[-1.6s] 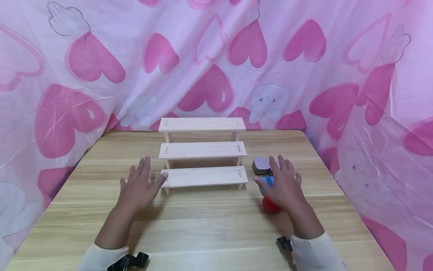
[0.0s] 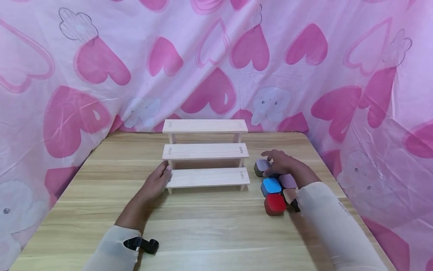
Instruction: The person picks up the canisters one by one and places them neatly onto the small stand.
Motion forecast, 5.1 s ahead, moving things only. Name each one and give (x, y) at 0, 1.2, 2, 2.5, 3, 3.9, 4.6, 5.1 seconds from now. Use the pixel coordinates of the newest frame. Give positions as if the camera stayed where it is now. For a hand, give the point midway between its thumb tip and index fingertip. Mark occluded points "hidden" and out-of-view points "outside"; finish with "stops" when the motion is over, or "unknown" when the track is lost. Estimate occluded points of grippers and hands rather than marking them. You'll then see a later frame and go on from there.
lavender-lidded square tin: (262, 168) (260, 168) (263, 161) (267, 155) (268, 150) (247, 138) (222, 127) (205, 122)
right hand: (264, 165) (263, 169) (264, 162) (269, 157) (269, 150) (248, 138) (221, 128) (204, 121)

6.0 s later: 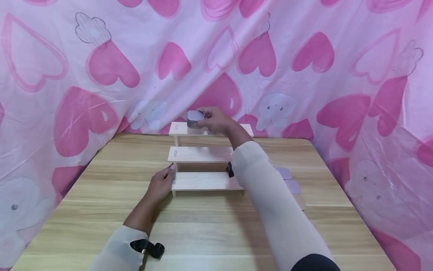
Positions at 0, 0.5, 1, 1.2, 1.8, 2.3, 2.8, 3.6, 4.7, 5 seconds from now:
right hand: (194, 119) (193, 121) (193, 122) (193, 122) (199, 120) (213, 119) (239, 121) (265, 139) (282, 172) (282, 177)

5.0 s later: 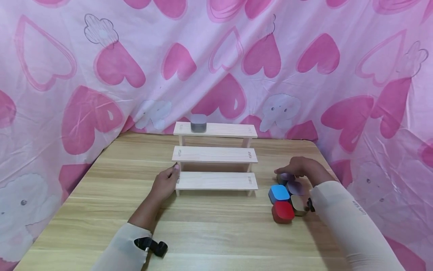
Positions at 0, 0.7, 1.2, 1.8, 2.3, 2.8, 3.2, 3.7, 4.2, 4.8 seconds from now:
lavender-lidded square tin: (285, 178) (282, 175) (282, 173) (282, 172) (283, 163) (285, 152) (285, 145) (275, 138) (261, 129) (245, 125)
right hand: (285, 178) (285, 178) (286, 175) (287, 173) (286, 165) (288, 154) (288, 146) (278, 138) (264, 131) (248, 125)

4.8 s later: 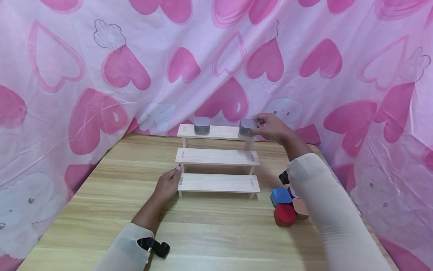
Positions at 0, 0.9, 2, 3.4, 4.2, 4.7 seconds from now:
lavender-lidded square tin: (248, 127) (236, 127) stops
right hand: (251, 128) (239, 127) (245, 126) (268, 154) (285, 182) (297, 188)

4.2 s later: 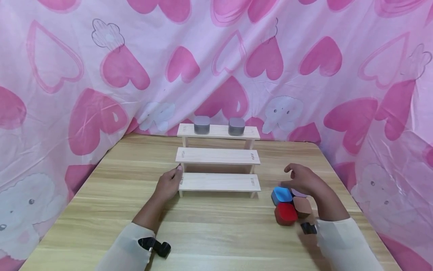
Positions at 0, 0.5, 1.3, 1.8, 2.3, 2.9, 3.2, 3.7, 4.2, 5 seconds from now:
lavender-lidded square tin: (298, 193) (298, 193) (298, 193) (296, 189) (296, 189) (296, 187) (296, 187) (296, 186) (296, 186) (298, 176)
right hand: (285, 181) (298, 186) (301, 189) (301, 194) (299, 196) (299, 194) (301, 191) (299, 190) (298, 190) (298, 179)

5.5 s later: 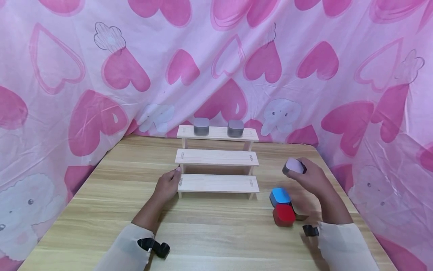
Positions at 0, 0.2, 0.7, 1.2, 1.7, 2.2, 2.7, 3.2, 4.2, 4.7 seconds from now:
lavender-lidded square tin: (293, 168) (287, 166) (263, 160) (241, 155) (223, 153) (208, 152) (200, 151) stops
right hand: (292, 169) (285, 166) (261, 164) (239, 158) (219, 156) (206, 156) (197, 156) (197, 156) (213, 156) (230, 160)

